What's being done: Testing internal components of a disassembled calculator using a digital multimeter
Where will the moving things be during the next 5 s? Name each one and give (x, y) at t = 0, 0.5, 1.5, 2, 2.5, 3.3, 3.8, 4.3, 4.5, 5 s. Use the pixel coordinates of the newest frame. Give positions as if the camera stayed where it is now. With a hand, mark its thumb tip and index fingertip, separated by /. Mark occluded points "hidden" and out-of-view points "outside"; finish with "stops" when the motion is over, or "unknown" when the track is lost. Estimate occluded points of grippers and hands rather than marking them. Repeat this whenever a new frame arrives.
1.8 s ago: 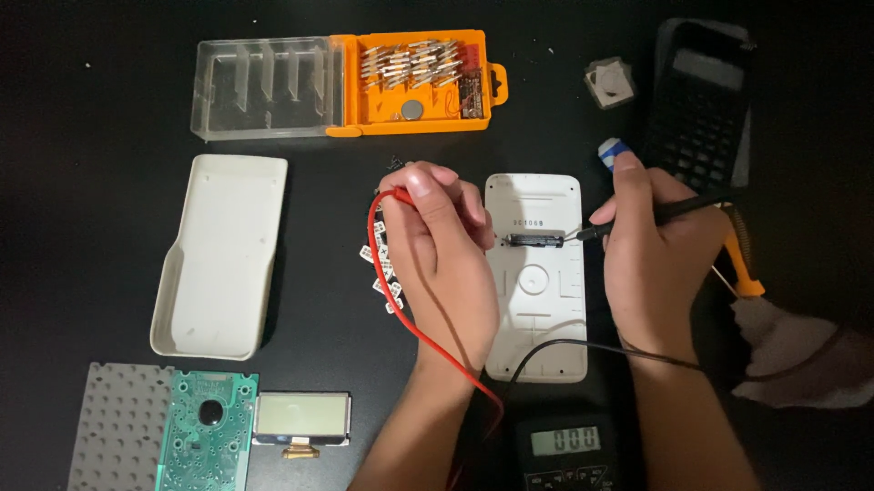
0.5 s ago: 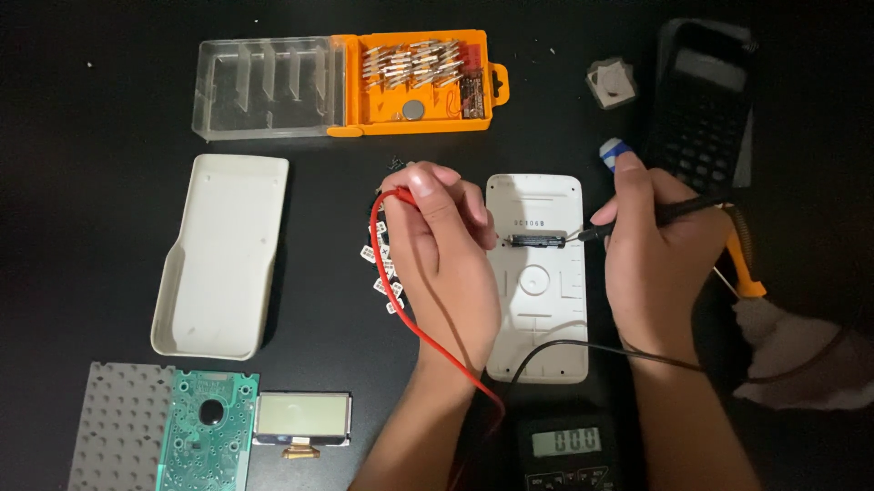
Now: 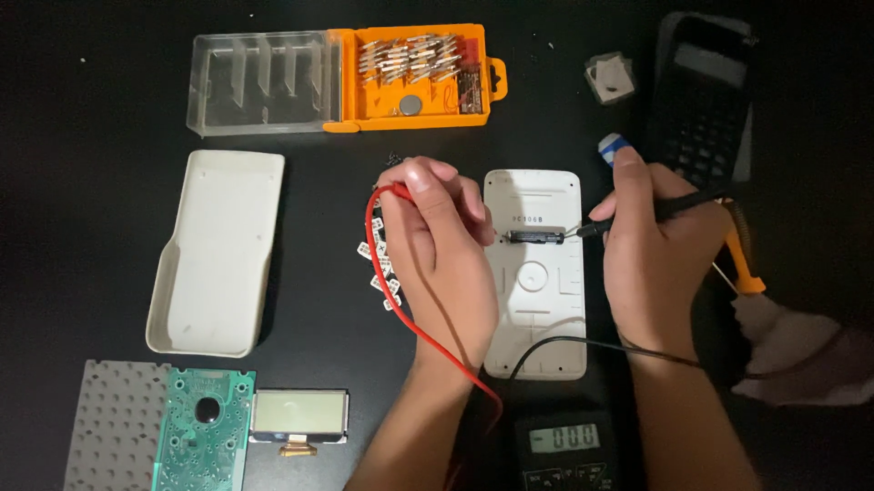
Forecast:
red multimeter probe: (423, 199) (422, 202) (423, 202) (422, 201) (413, 206) (467, 424) outside outside outside hidden
black multimeter probe: (647, 213) (645, 216) (646, 214) (645, 214) (643, 216) (708, 212) (847, 407) outside outside outside
black digital multimeter: (567, 460) (567, 460) (567, 460) (567, 460) (567, 460) (567, 460) (567, 460) (558, 446) stops
left hand: (411, 172)/(451, 182) (412, 174)/(449, 182) (414, 176)/(452, 184) (415, 174)/(453, 183) (402, 181)/(438, 184) (403, 388)/(465, 346) outside outside outside outside
right hand: (628, 154)/(598, 221) (625, 156)/(596, 220) (623, 158)/(595, 221) (625, 155)/(596, 224) (633, 157)/(599, 218) (696, 150)/(641, 220) (873, 342)/(785, 347) outside outside outside

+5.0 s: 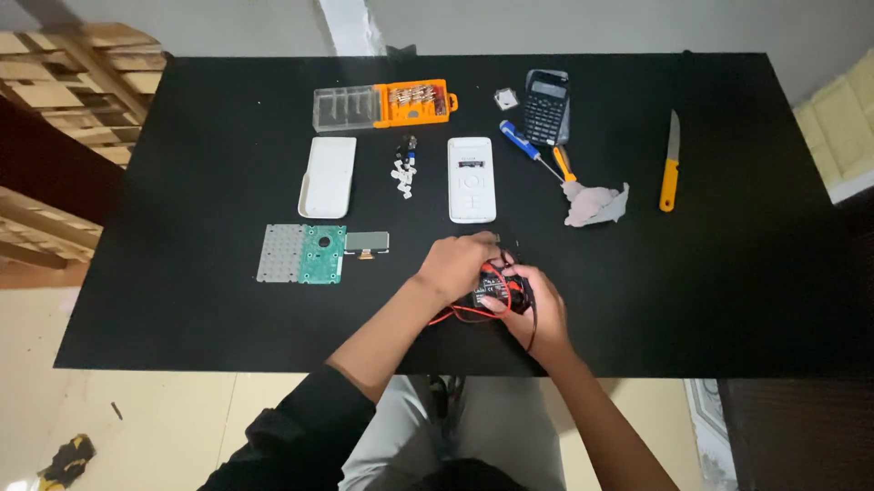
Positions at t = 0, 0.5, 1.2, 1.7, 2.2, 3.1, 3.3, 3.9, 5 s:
red multimeter probe: hidden hidden (423, 336) (409, 220) (387, 161) (424, 142) (426, 136) (428, 131) (427, 129)
black multimeter probe: (511, 262) (513, 264) (554, 291) (573, 233) (544, 181) (521, 145) (514, 144) stops
left hand: (482, 268)/(498, 262) (477, 262)/(498, 267) (434, 326)/(450, 294) (410, 215)/(421, 205) (377, 151)/(396, 146) (412, 134)/(433, 138) (417, 128)/(435, 136) (419, 121)/(437, 129) (420, 118)/(439, 126)
right hand: (482, 300)/(507, 271) (484, 300)/(507, 272) (549, 288)/(546, 264) (571, 226)/(552, 208) (534, 174)/(524, 171) (522, 135)/(507, 154) (514, 129)/(503, 153) (513, 126)/(501, 146) (508, 127)/(499, 146)

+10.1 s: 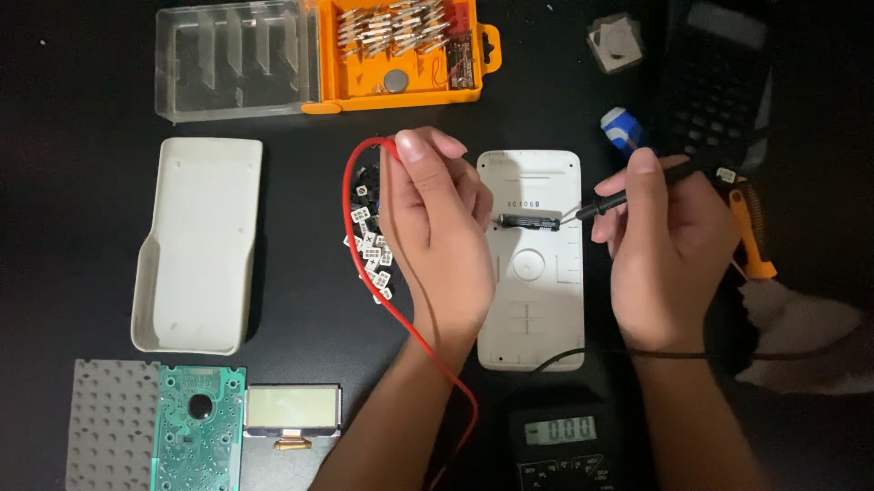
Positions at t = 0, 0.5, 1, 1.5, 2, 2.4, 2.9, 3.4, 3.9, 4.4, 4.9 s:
red multimeter probe: (429, 172) (431, 172) (433, 176) (436, 173) (435, 175) (437, 174) (440, 173) (443, 174) (441, 175) (425, 187) (456, 213)
black multimeter probe: (639, 188) (637, 191) (637, 192) (637, 191) (635, 193) (638, 192) (641, 191) (643, 192) (646, 192) (655, 191) (691, 171)
left hand: (406, 141)/(460, 162) (409, 142)/(460, 161) (415, 144)/(465, 162) (417, 140)/(466, 163) (416, 142)/(464, 164) (417, 141)/(466, 163) (422, 140)/(469, 162) (425, 144)/(473, 161) (421, 141)/(469, 164) (403, 155)/(456, 173) (413, 179)/(462, 193)
right hand: (647, 154)/(603, 195) (647, 154)/(604, 193) (645, 156)/(603, 193) (645, 156)/(604, 196) (643, 155)/(603, 197) (643, 157)/(603, 195) (645, 154)/(606, 193) (648, 159)/(610, 194) (649, 156)/(608, 193) (664, 154)/(617, 197) (680, 147)/(628, 189)

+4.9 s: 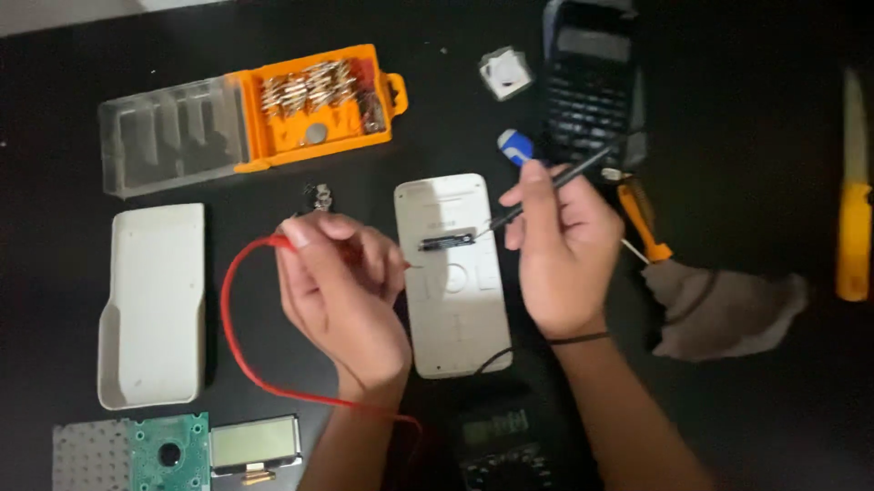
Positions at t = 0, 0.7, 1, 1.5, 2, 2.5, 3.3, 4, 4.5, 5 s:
red multimeter probe: (341, 252) outside outside outside outside outside (354, 439) (277, 280) (296, 287) (308, 254)
black multimeter probe: (553, 184) (552, 193) (557, 194) (542, 222) (440, 308) (469, 262) (557, 194) (522, 203) (512, 215) (520, 199)
black digital multimeter: (503, 451) outside outside outside outside outside (509, 458) stops
left hand: (294, 230)/(346, 234) outside/(517, 480) outside outside outside outside (335, 342)/(359, 299) (274, 248)/(227, 237) (243, 272)/(272, 244) (259, 229)/(307, 218)
right hand: (537, 166)/(509, 206) (538, 173)/(512, 216) (534, 176)/(507, 217) (513, 214)/(487, 251) (404, 311)/(435, 338) (439, 268)/(422, 285) (547, 171)/(511, 212) (508, 180)/(483, 215) (513, 176)/(485, 223) (516, 167)/(488, 214)

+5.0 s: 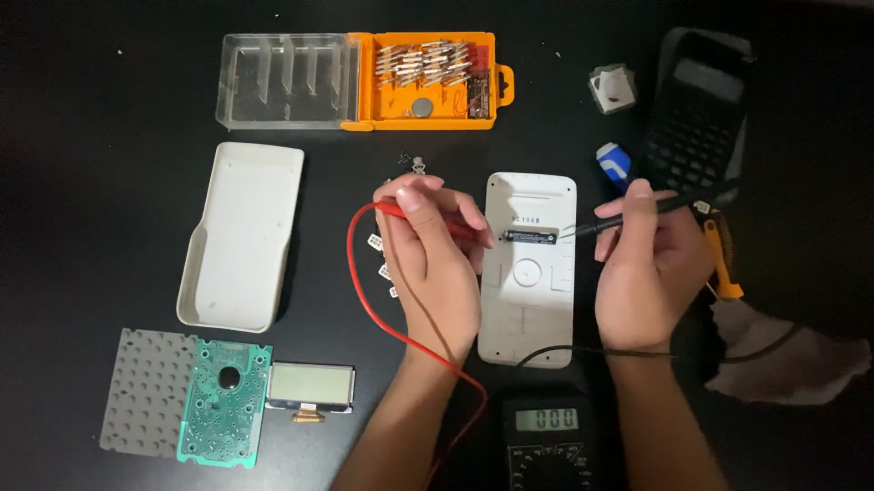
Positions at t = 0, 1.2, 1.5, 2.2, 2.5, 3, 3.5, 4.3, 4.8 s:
red multimeter probe: (437, 222) (448, 214) (449, 215) (451, 215) stops
left hand: (404, 189)/(439, 189) (419, 179)/(453, 186) (419, 181)/(454, 184) (421, 181)/(456, 187) (425, 182)/(457, 187) (431, 181)/(465, 186) stops
right hand: (642, 183)/(595, 222) (629, 183)/(590, 221) stops

